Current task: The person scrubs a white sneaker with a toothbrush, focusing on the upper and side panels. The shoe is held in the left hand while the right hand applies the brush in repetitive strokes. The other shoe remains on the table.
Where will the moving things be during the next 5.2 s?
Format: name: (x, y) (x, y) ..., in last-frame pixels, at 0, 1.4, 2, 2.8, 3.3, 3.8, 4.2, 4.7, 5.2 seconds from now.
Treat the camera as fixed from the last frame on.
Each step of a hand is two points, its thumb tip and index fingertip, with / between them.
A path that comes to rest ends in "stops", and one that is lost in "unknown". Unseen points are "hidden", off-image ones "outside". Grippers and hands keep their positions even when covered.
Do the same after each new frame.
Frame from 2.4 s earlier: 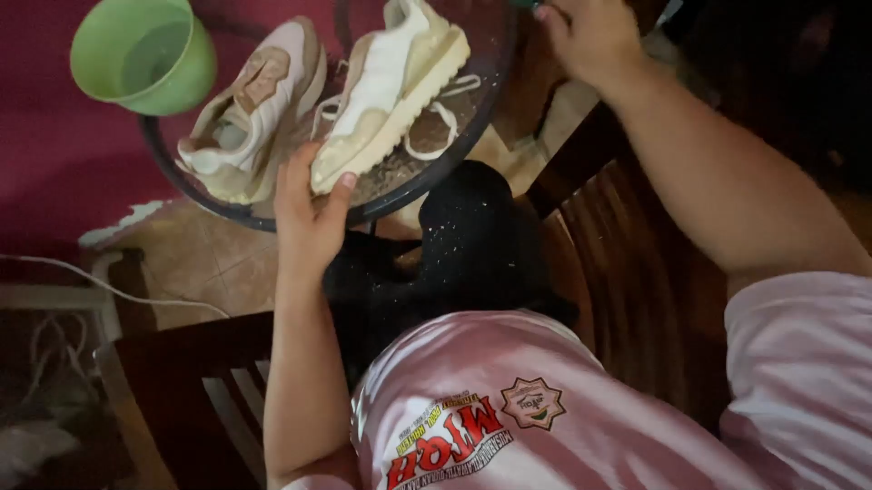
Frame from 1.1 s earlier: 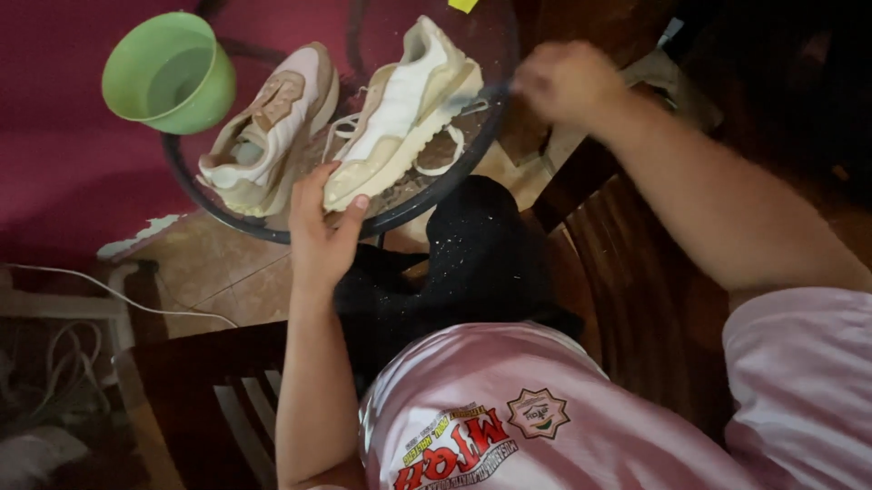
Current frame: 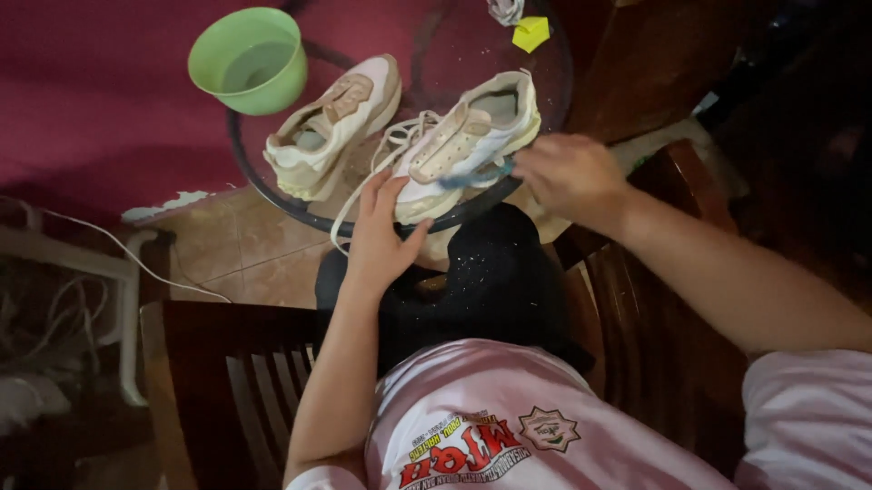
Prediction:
white and beige sneaker: (466, 144) (463, 137) (457, 133) stops
blue toothbrush: (485, 176) (457, 208) (494, 152) (435, 196) (415, 195) (437, 201) (457, 194) (426, 205) (426, 206)
left hand: (431, 222)/(407, 178) (426, 213)/(402, 161) (407, 194)/(374, 157) (422, 204)/(379, 161) (420, 201)/(381, 165) (420, 201)/(391, 172) (423, 207)/(391, 172) (416, 209)/(387, 178) (424, 210)/(389, 179)
right hand: (517, 171)/(510, 162) (485, 200)/(497, 195) (533, 146)/(540, 154) (466, 195)/(464, 186) (458, 193)/(448, 191) (490, 204)/(454, 189) (539, 156)/(499, 147) (489, 198)/(450, 190) (470, 205)/(459, 195)

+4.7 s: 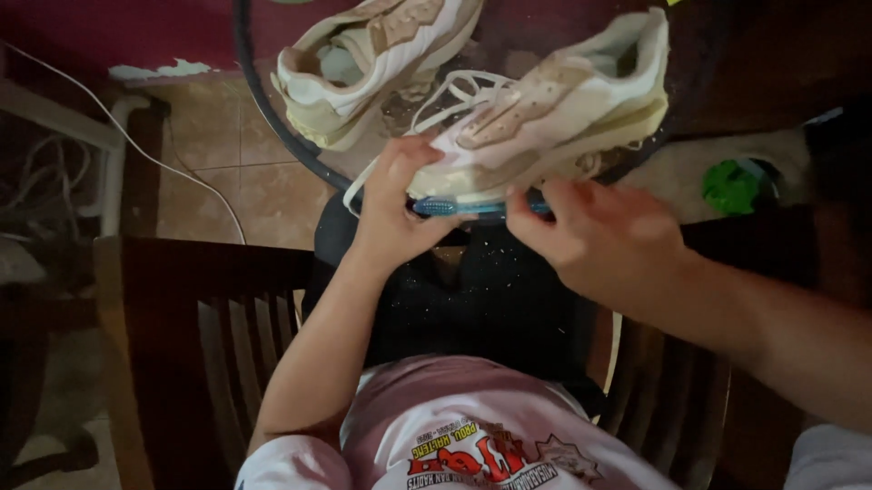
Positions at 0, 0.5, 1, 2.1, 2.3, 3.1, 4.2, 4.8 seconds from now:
white and beige sneaker: (542, 116) (550, 119) (549, 128) (542, 119) (551, 119) (548, 112) (536, 96) (533, 97)
blue toothbrush: (484, 207) (482, 206) (535, 192) (541, 179) (542, 188) (563, 162) (574, 139) (588, 141)
left hand: (470, 211)/(441, 159) (479, 212)/(444, 159) (477, 211)/(442, 162) (472, 206)/(437, 156) (472, 203)/(438, 152) (466, 201)/(434, 148) (452, 151)/(397, 104) (457, 148)/(399, 109)
right hand: (571, 223)/(521, 196) (541, 221)/(529, 202) (570, 205)/(562, 197) (596, 205)/(586, 180) (577, 189)/(572, 173) (614, 160)/(617, 177) (626, 141)/(630, 157) (638, 145)/(635, 149)

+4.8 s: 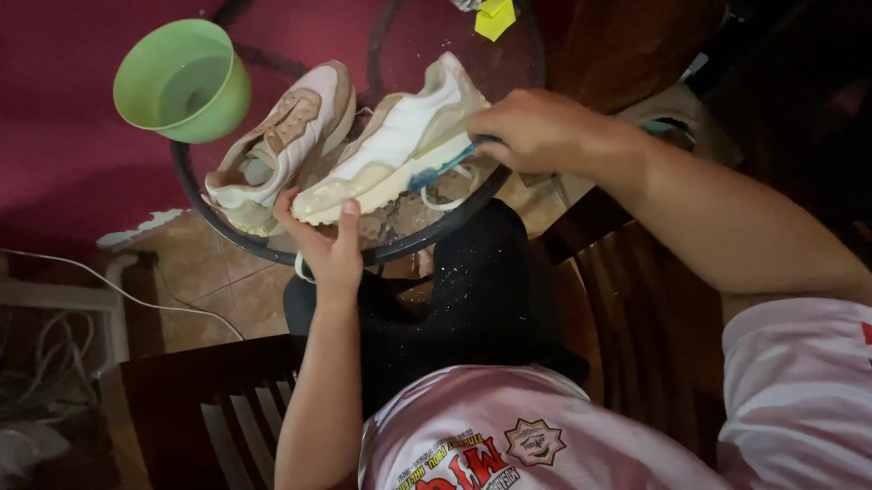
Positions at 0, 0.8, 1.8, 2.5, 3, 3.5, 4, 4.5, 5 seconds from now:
blue toothbrush: (451, 162) (489, 112) (475, 136) (519, 103) (498, 121) (485, 143) (494, 136) (518, 109) (531, 82)
right hand: (487, 151)/(489, 154) (514, 100)/(512, 92) (501, 125)/(500, 121) (540, 97)/(536, 91) (520, 113)/(515, 105) (512, 129)/(513, 123) (517, 121)/(517, 113) (538, 101)/(535, 94) (545, 84)/(545, 77)

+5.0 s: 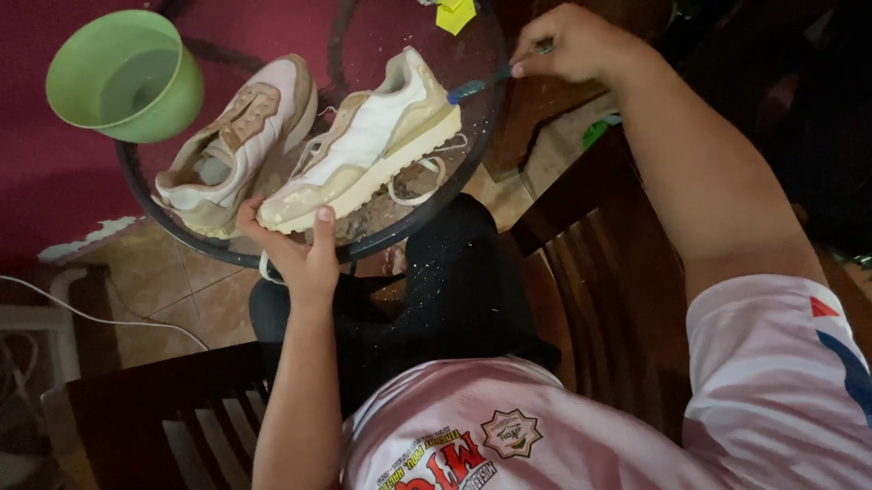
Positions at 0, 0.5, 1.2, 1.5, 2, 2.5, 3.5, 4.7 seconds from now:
blue toothbrush: (496, 75) (497, 82) (452, 122) (424, 141) (402, 156) (415, 131) (409, 166) (489, 86)
right hand: (510, 77)/(509, 70) (515, 81)/(512, 74) (473, 116)/(473, 107) (451, 129)/(446, 120) (430, 143)/(432, 139) (450, 120)/(438, 114) (436, 142)/(434, 147) (503, 87)/(499, 78)

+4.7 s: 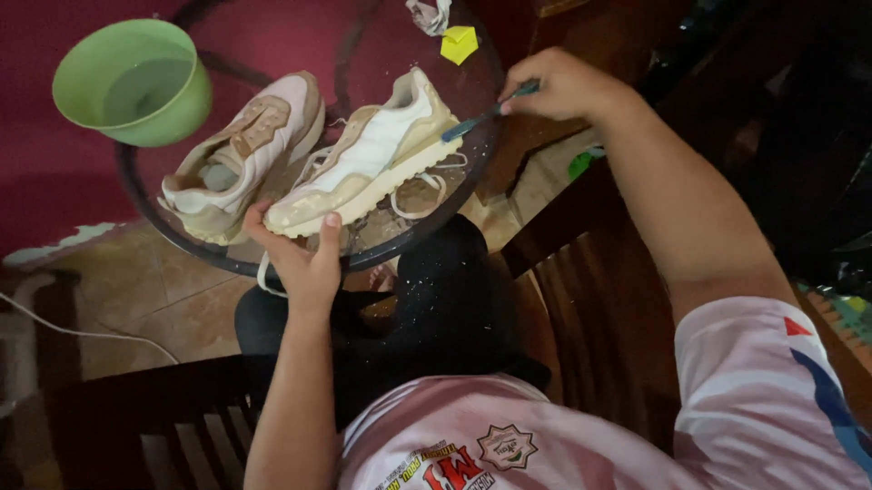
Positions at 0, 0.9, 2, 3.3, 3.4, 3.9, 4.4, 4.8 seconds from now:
white and beige sneaker: (368, 158) (404, 160) (372, 164) (387, 175) (383, 172) (393, 171) (383, 174) (372, 177)
blue toothbrush: (488, 113) (486, 88) (360, 156) (421, 230) (444, 207) (440, 226) (464, 200) (444, 197)
left hand: (327, 215)/(273, 204) (360, 189)/(286, 137) (422, 232)/(375, 141) (420, 241)/(382, 144) (409, 233)/(365, 144) (411, 233)/(376, 152) (401, 239)/(365, 152) (397, 246)/(342, 145)
right hand: (501, 115)/(497, 107) (487, 149)/(470, 98) (376, 188)/(387, 147) (480, 230)/(454, 214) (509, 220)/(480, 203) (488, 220)/(475, 209) (506, 198)/(494, 186) (490, 190)/(476, 183)

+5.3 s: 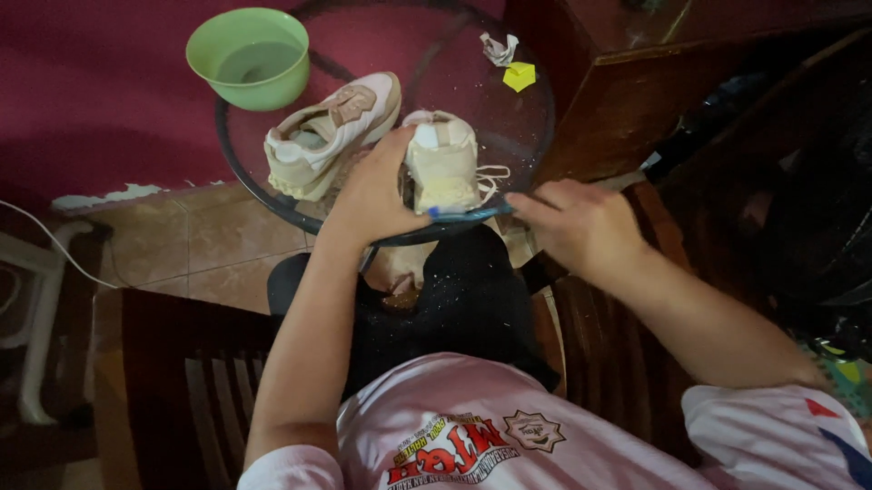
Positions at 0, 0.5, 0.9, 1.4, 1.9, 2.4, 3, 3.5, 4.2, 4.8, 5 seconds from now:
white and beige sneaker: (441, 161) (423, 163) (424, 165) (413, 164) (408, 163) (413, 162) (411, 164) (413, 163) (413, 162) (418, 161) (410, 157)
blue toothbrush: (473, 215) (492, 196) (456, 216) (460, 202) (455, 189) (456, 191) (471, 175) (482, 167) (489, 158) (516, 136) (505, 151)
left hand: (447, 219)/(427, 123) (416, 226)/(394, 129) (412, 226)/(407, 150) (399, 221)/(354, 148) (383, 228)/(330, 150) (396, 225)/(340, 156) (378, 226)/(331, 149) (388, 227)/(335, 155) (396, 225)/(347, 157) (397, 225)/(350, 157) (380, 225)/(329, 152)
right hand: (533, 203)/(521, 203) (524, 193)/(518, 187) (490, 208)/(478, 200) (494, 199)/(479, 186) (486, 187)/(475, 176) (496, 184)/(483, 176) (515, 176)/(499, 166) (516, 169)/(500, 162) (531, 162)/(510, 151) (542, 144)/(529, 137) (533, 151)/(518, 146)

